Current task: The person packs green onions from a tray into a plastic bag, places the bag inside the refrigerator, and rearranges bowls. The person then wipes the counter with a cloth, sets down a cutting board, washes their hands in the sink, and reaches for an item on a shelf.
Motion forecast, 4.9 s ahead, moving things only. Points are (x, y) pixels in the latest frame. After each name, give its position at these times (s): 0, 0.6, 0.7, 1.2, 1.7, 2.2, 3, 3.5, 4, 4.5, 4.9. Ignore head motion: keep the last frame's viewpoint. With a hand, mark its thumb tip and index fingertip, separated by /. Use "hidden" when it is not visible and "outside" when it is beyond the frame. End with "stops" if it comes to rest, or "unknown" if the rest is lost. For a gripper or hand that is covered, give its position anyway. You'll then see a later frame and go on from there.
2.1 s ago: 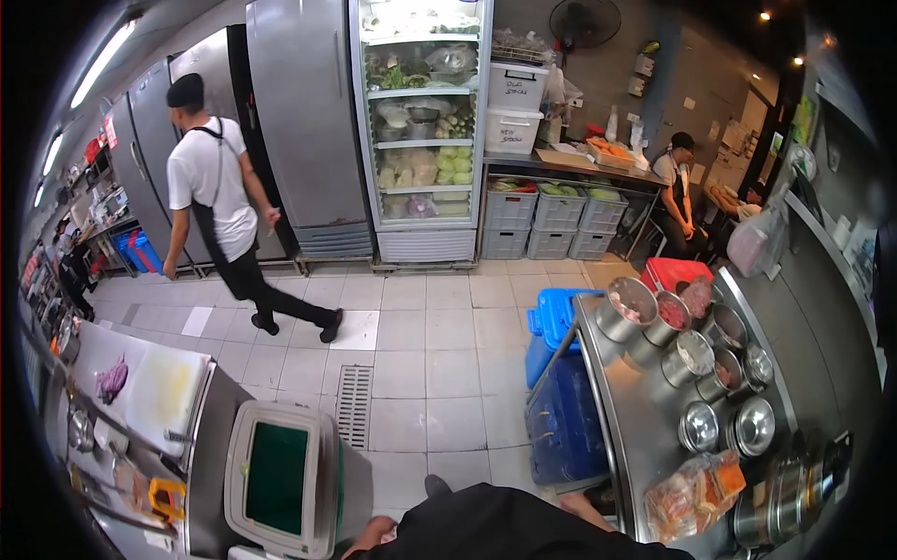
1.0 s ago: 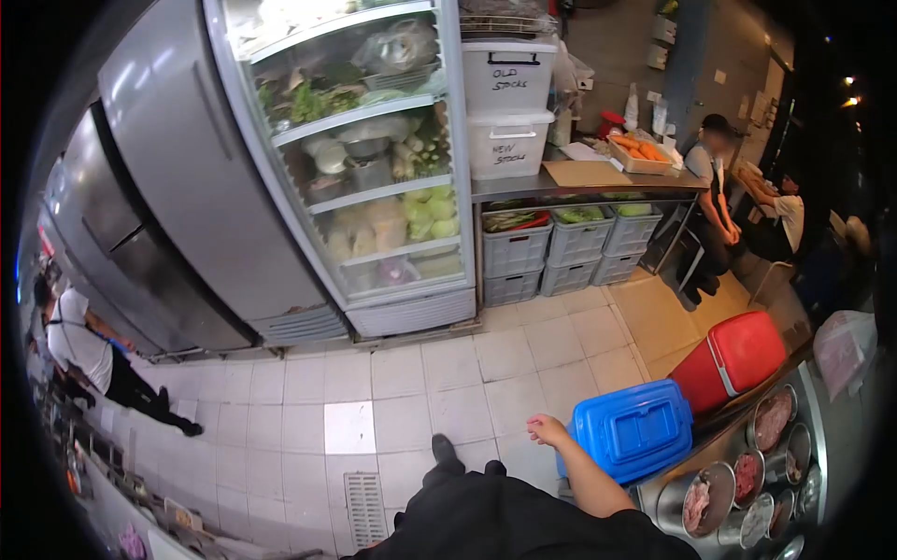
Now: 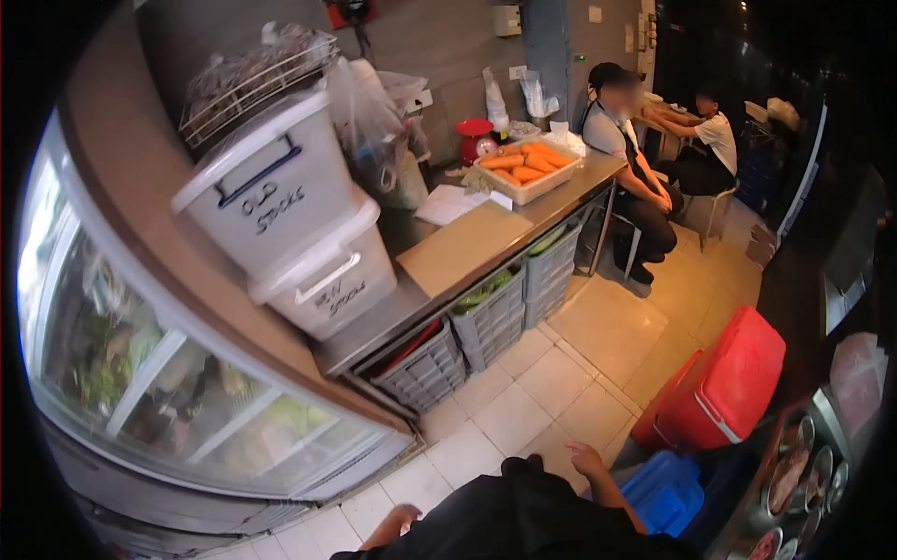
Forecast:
clear plastic bag: (402, 90) (402, 90) (402, 90) (402, 86) (406, 97) (449, 93) (432, 466) outside outside outside hidden
left hand: (420, 525)/(425, 517) (441, 408)/(442, 407) (439, 397)/(440, 400) (448, 401)/(452, 406) (478, 382)/(482, 386) (474, 377)/(473, 381) (490, 481)/(485, 494) outside outside outside unknown
right hand: (569, 451)/(567, 447) (485, 247)/(481, 246) (471, 211)/(468, 212) (416, 93)/(417, 96) (426, 89)/(431, 92) (462, 93)/(460, 92) (362, 452)/(362, 458) (282, 522)/(289, 525) outside outside unknown

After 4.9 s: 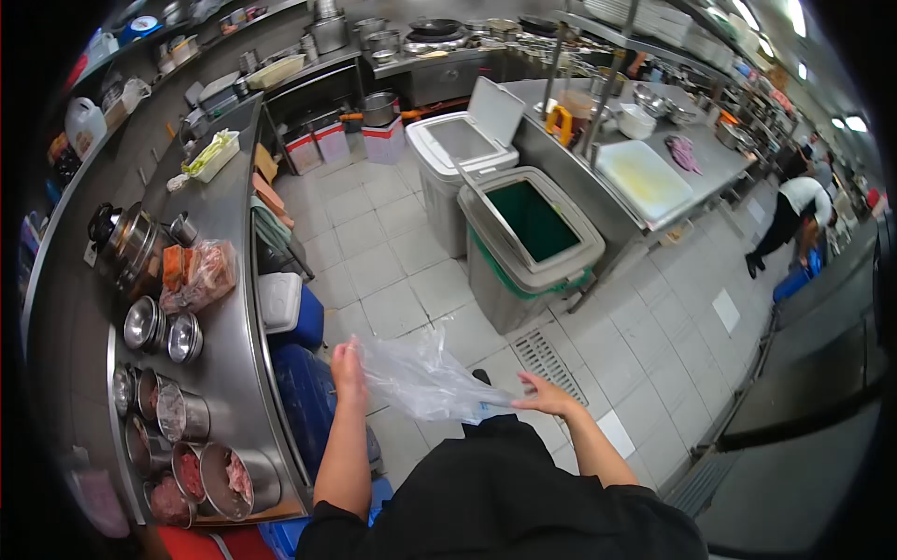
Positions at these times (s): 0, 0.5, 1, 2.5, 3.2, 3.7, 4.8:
clear plastic bag: (425, 381) (386, 202) (335, 190) (221, 164) (219, 160) (222, 159) (223, 153)
left hand: (354, 336)/(359, 340) (374, 246)/(360, 230) (287, 216)/(293, 212) (201, 179)/(200, 184) (216, 154)/(218, 153) (220, 154)/(221, 155) (212, 159)/(213, 164)
right hand: (514, 407)/(521, 375) (406, 151)/(395, 145) (368, 164)/(362, 164) (236, 116)/(227, 118) (221, 128)/(215, 129) (208, 145)/(203, 146) (209, 138)/(199, 134)

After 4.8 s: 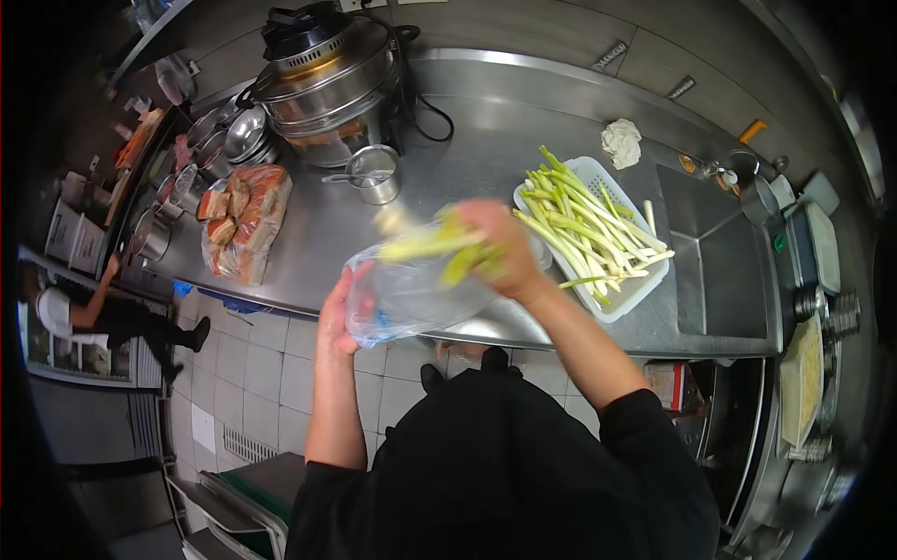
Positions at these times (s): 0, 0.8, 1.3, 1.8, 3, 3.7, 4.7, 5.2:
clear plastic bag: (428, 294) (428, 282) (453, 273) (447, 275) (447, 274) (450, 276) (423, 267) (443, 261)
small bunch of green onions: (442, 244) (442, 261) (443, 273) (443, 273) (443, 273) (443, 273) hidden hidden
bunch of green onions: hidden hidden hidden (585, 196) (673, 153) (720, 151) (418, 274) (448, 268)
left hand: (345, 272)/(376, 267) (353, 251)/(356, 248) (363, 281)/(332, 264) (359, 276)/(345, 267) (351, 268)/(348, 269) (351, 261)/(354, 269) (330, 236)/(349, 232) (326, 240)/(352, 232)
right hand: (460, 252)/(457, 212) (452, 285)/(444, 249) (651, 231)/(660, 229) (605, 210)/(604, 180) (667, 157)/(666, 138) (742, 144)/(742, 122) (450, 301)/(435, 249) (577, 215)/(578, 199)

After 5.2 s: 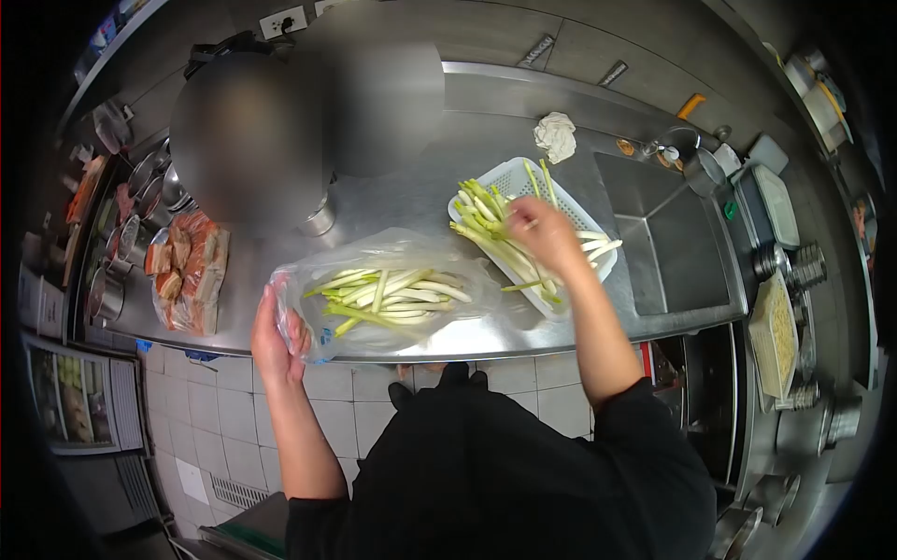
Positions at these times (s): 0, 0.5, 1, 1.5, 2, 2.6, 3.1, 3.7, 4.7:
clear plastic bag: (381, 291) (388, 293) (387, 294) (389, 295) (388, 297) (381, 298) (378, 299) (360, 301) (359, 267)
bunch of green onions: hidden (515, 230) (511, 233) (552, 210) (610, 188) (609, 159) (602, 135) (355, 273) (360, 280)
left hand: (264, 289)/(288, 276) (265, 284)/(288, 268) (266, 295)/(290, 278) (269, 293)/(291, 277) (268, 295)/(292, 279) (262, 297)/(286, 282) (261, 292)/(285, 277) (262, 282)/(286, 271) (216, 248)/(242, 250)
right hand: (512, 223)/(511, 206) (526, 244)/(536, 207) (507, 258)/(511, 217) (543, 224)/(544, 194) (609, 188)/(607, 165) (618, 148)/(610, 137) (610, 134)/(605, 114) (383, 277)/(363, 251) (450, 233)/(432, 212)

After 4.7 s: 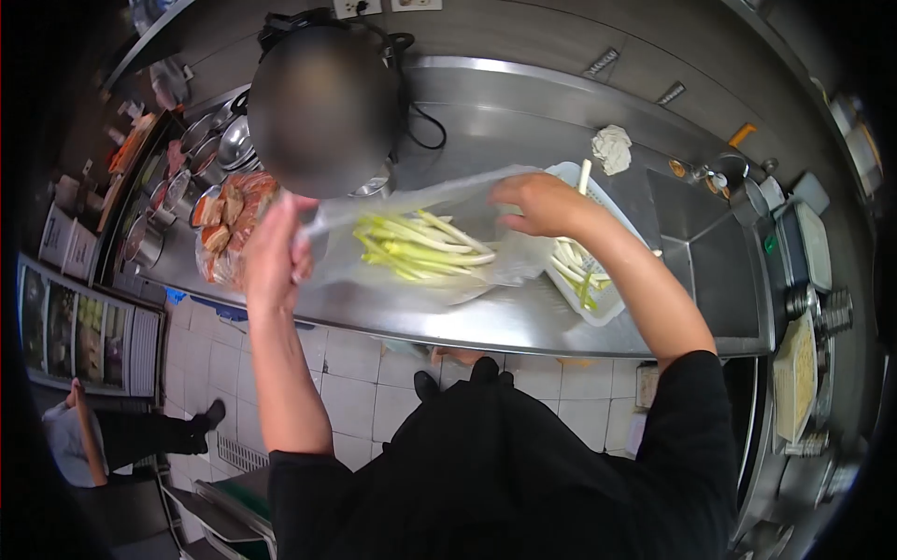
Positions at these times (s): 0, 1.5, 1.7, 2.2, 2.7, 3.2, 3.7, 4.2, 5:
clear plastic bag: (425, 238) (432, 252) (434, 250) (384, 245) (382, 267) (411, 247) (407, 258) (414, 252) (425, 242)
bunch of green onions: hidden (584, 203) (645, 161) (462, 204) (407, 259) stops
left hand: (288, 196)/(312, 204) (318, 230)/(338, 228) (328, 223)/(348, 220) (320, 203)/(339, 188) (311, 210)/(329, 193) (299, 211)/(318, 192) (329, 216)/(339, 192) unknown
right hand: (512, 222)/(497, 200) (573, 207)/(596, 165) (622, 168)/(636, 141) (405, 242)/(402, 201) (417, 288)/(401, 225) (453, 191)/(459, 180) (444, 255)/(432, 246) (440, 246)/(440, 234) (409, 255)/(402, 243)

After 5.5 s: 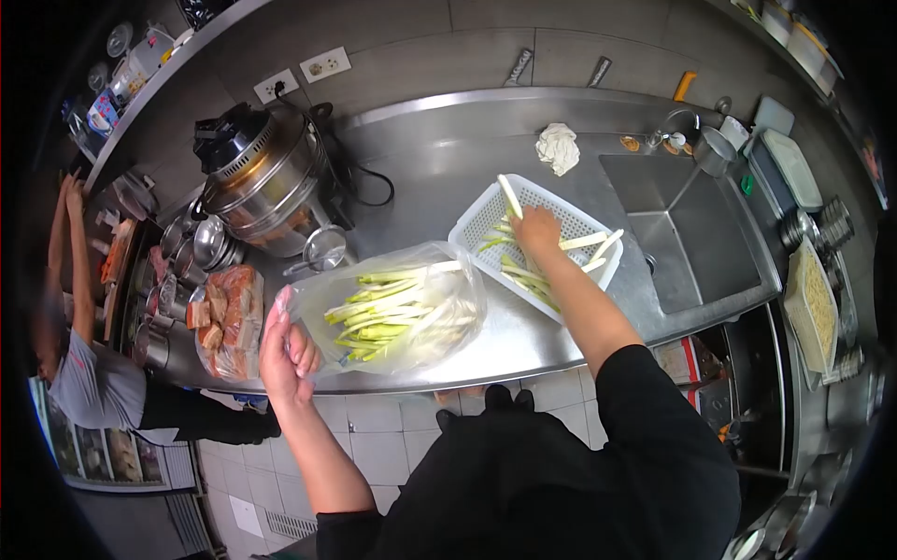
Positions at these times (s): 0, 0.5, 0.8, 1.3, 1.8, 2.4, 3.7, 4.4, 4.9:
clear plastic bag: (388, 308) (392, 308) (393, 307) (396, 307) (392, 307) (371, 313) (368, 321) (379, 323) (384, 318)
small bunch of green onions: (519, 220) (514, 229) (530, 176) (537, 248) (503, 237) (502, 214) (374, 343) stops
right hand: (515, 220)/(530, 215) (518, 241)/(527, 224) (517, 193)/(519, 181) (551, 258)/(546, 242) (520, 243)/(511, 229) (510, 233)/(505, 211) (392, 275)/(396, 259) (422, 271)/(430, 266) (459, 273)/(482, 266)

